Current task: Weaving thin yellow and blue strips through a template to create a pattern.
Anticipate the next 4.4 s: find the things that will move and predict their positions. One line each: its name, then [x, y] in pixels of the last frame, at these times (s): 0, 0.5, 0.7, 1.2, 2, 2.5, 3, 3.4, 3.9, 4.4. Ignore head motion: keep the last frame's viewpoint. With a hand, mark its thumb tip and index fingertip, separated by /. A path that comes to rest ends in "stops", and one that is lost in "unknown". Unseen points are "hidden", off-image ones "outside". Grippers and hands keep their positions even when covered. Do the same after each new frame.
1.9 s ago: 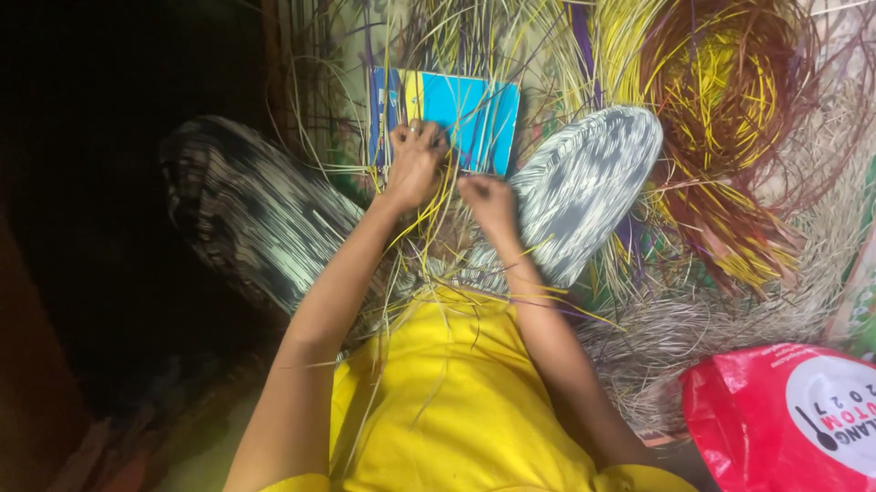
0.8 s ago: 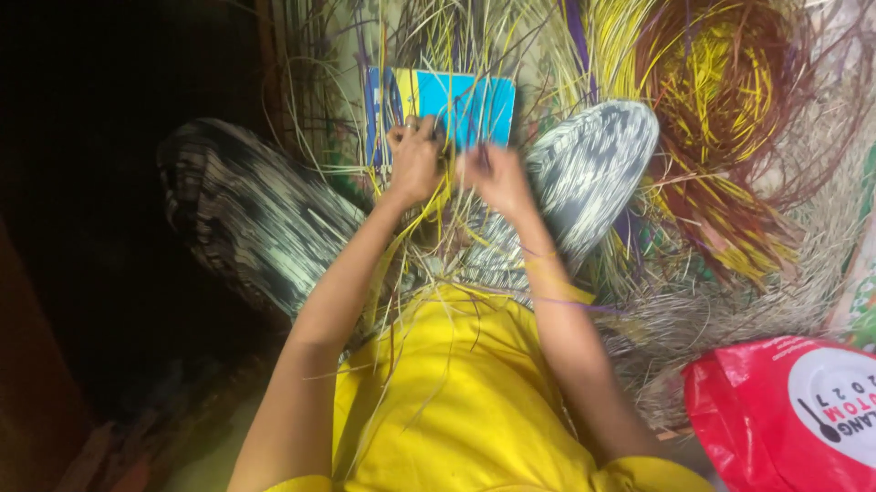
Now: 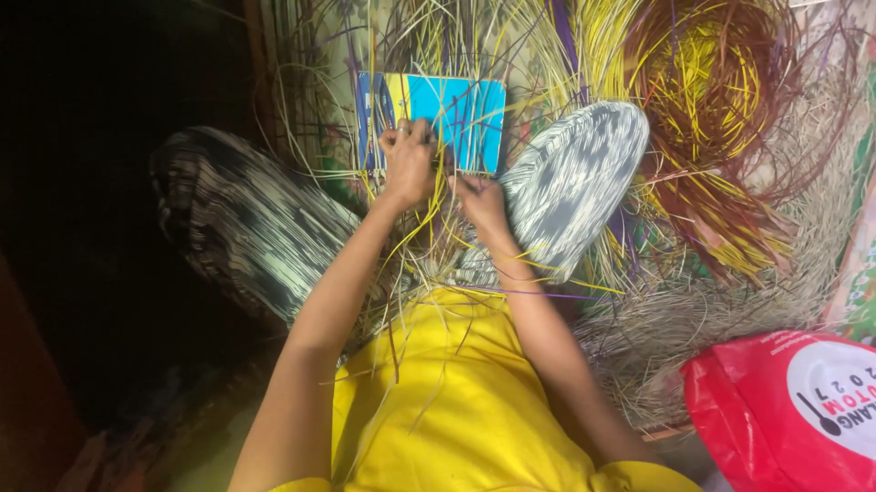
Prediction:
thin yellow strip: [545, 273] [599, 218] [562, 229] [557, 236] [521, 260] [527, 229] [538, 226] [553, 252] [522, 254] [572, 209]
thin purple strip: [541, 294] [558, 289] [555, 289] [552, 292] [535, 282] [542, 283] [546, 285] [508, 164] [499, 193] [520, 153]
left hand: [435, 164]/[435, 159] [432, 160]/[439, 158] [423, 162]/[434, 154] [428, 156]/[435, 159] [431, 157]/[436, 155] [427, 162]/[440, 164] [426, 167]/[442, 170] [433, 160]/[441, 163] [436, 157]/[442, 158] [448, 159]/[454, 158]
right hand: [454, 180]/[453, 186] [465, 109]/[472, 102] [465, 141]/[462, 133] [467, 127]/[468, 123] [456, 184]/[467, 178] [466, 159]/[469, 159] [472, 152]/[469, 146] [475, 164]/[476, 152] [458, 194]/[456, 191] [472, 117]/[480, 121]

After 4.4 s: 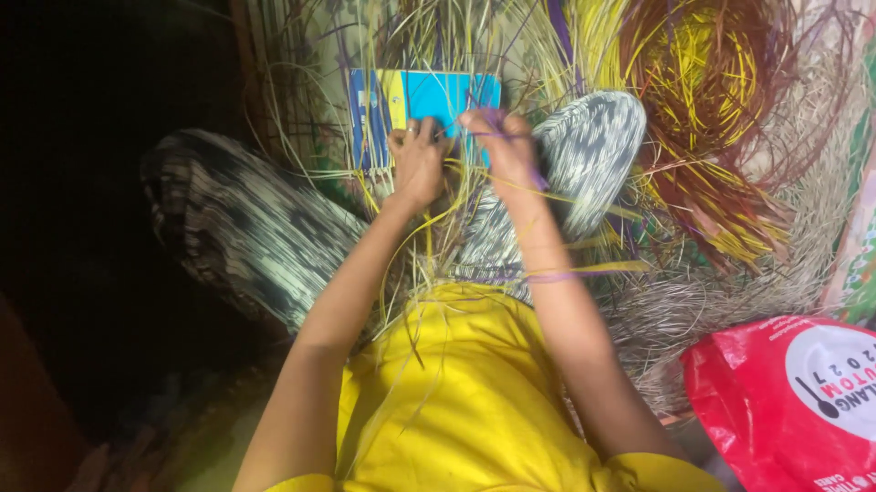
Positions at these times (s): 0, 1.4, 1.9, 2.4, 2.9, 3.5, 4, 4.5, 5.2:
bunch of straw-colored and dyed weaving strips: [430, 205] [431, 205] [432, 207] [424, 186] [412, 160] [414, 156] [417, 157] [416, 161] [415, 176]
thin yellow strip: [568, 205] [515, 239] [542, 250] [517, 276] hidden hidden [537, 322] stops
thin purple strip: [515, 150] [566, 274] [543, 276] [493, 188] hidden hidden [546, 314] stops
left hand: [443, 158]/[448, 156] [441, 150]/[447, 148] [447, 167]/[448, 156] [433, 119]/[440, 123] [405, 83]/[421, 73] [400, 27]/[404, 35] [397, 29]/[399, 37] [400, 33]/[401, 39] [446, 180]/[462, 180]
right hand: [465, 115]/[473, 119] [461, 186]/[467, 190] [477, 156]/[471, 160] [442, 175]/[447, 141] [402, 264]/[406, 241] [417, 265]/[404, 231] [438, 194]/[430, 189] [424, 234]/[405, 228] [393, 250]/[390, 247]

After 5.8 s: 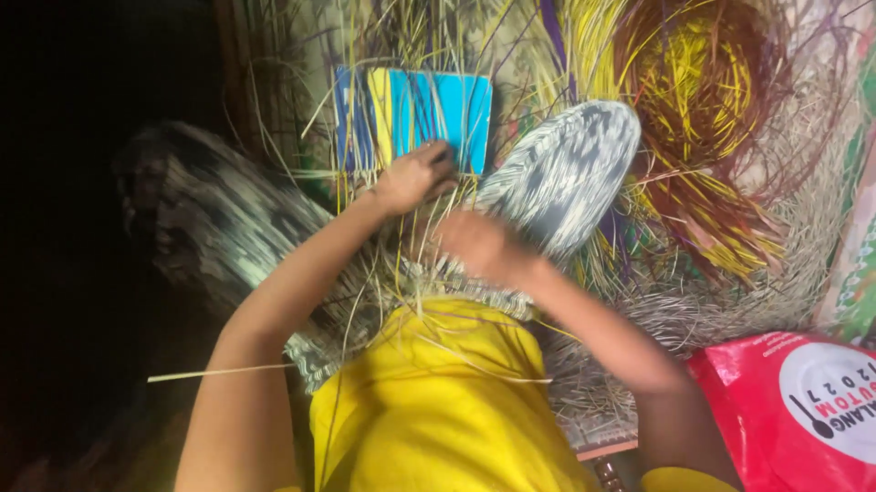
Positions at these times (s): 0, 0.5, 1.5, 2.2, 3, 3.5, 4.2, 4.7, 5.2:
left hand: [456, 177]/[451, 172] [438, 168]/[446, 156] [436, 175]/[438, 177] [449, 179]/[435, 156] [447, 179]/[436, 176] [448, 180]/[442, 172] [448, 182]/[444, 163] [446, 179]/[440, 150] [448, 173]/[444, 167]
right hand: [444, 242]/[436, 234] [470, 85]/[462, 68] [474, 102]/[468, 72] [446, 165]/[449, 159] [449, 157]/[450, 154] [461, 102]/[461, 94] [458, 189]/[455, 184] [455, 151]/[461, 149] [474, 184]/[471, 157]

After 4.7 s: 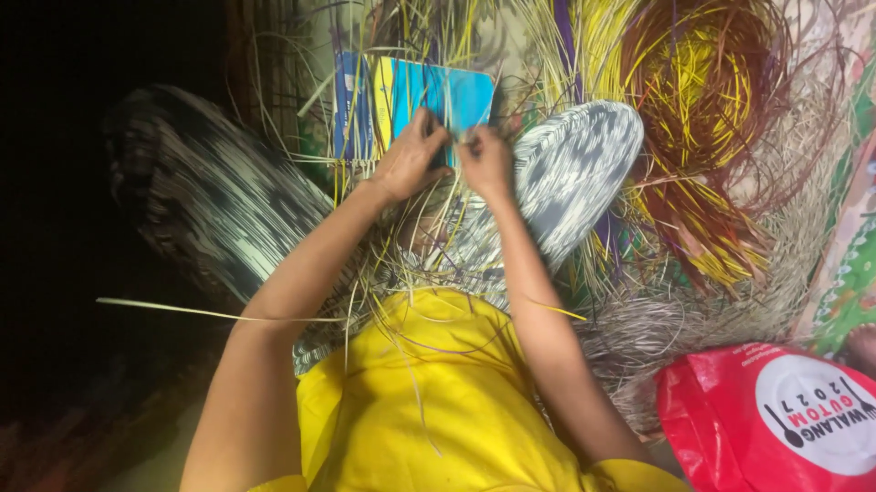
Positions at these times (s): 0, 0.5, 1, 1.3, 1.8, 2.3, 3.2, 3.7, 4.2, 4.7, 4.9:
thin yellow strip: [556, 310] [556, 310] [556, 310] [556, 310] [556, 310] [556, 310] [556, 310] [556, 310] [556, 310] [515, 196] [525, 185]
left hand: [447, 173]/[444, 144] [450, 167]/[446, 161] [446, 167]/[444, 162] [447, 165]/[443, 160] [447, 164]/[442, 159] [447, 165]/[442, 159] [444, 165]/[442, 163] [447, 173]/[446, 165] [454, 173]/[449, 165] [450, 177]/[451, 145] [451, 174]/[452, 155]
right hand: [458, 146]/[464, 145] [474, 180]/[474, 153] [460, 187]/[459, 168] [468, 179]/[462, 161] [472, 179]/[465, 169] [469, 176]/[467, 166] [469, 165]/[458, 152] [442, 217]/[433, 214] [481, 213]/[469, 155] [464, 164]/[461, 161] [472, 170]/[468, 156]

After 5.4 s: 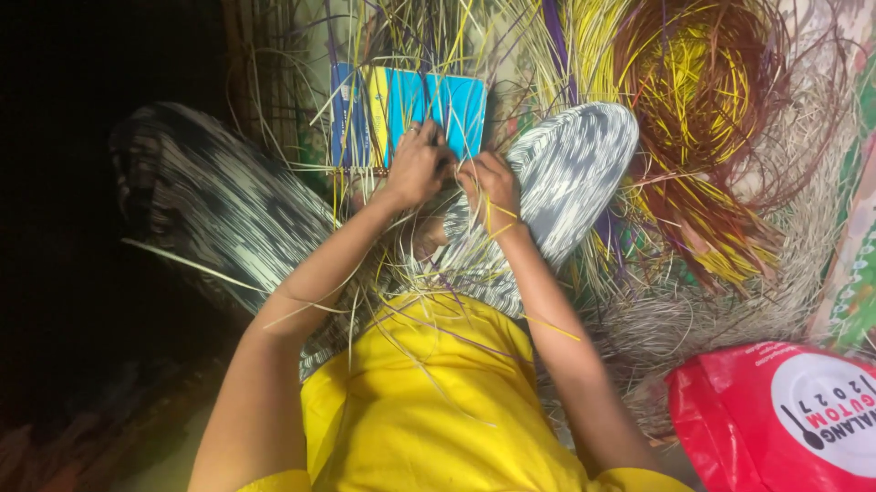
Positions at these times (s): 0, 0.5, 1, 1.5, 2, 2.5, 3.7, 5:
thin yellow strip: [501, 210] [503, 196] [505, 190] [504, 185] [489, 216] [496, 187] [497, 178] [548, 116]
right hand: [456, 174]/[457, 176] [464, 156]/[459, 159] [461, 149]/[464, 143] [459, 146]/[466, 146] [455, 204]/[468, 199] [466, 149]/[469, 148] [469, 135]/[472, 130] [477, 170]/[480, 168]

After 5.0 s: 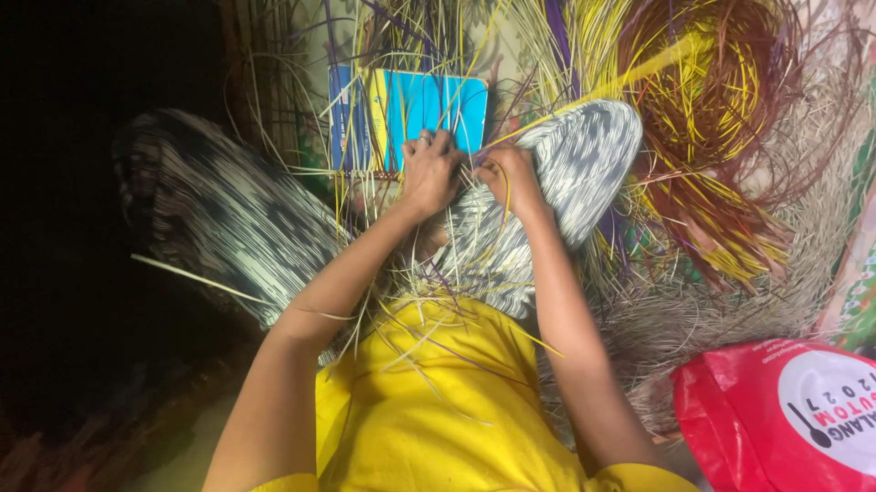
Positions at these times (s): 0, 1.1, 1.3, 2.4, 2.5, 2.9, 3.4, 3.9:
thin yellow strip: [547, 118] [555, 139] [502, 188] hidden hidden hidden hidden hidden
thin purple strip: [482, 154] [493, 164] [505, 147] hidden hidden hidden hidden hidden
left hand: [460, 174]/[463, 165] [474, 172]/[467, 171] [474, 167]/[476, 165] [469, 86]/[472, 100] [460, 69]/[478, 91] [445, 60]/[446, 40] [467, 210]/[469, 205] [460, 203]/[469, 183]
right hand: [478, 172]/[482, 170] [488, 161]/[478, 155] [492, 171]/[486, 153] [456, 239]/[451, 237] [450, 253]/[446, 251] [433, 260]/[429, 253] [458, 162]/[476, 141] [474, 143]/[475, 142]

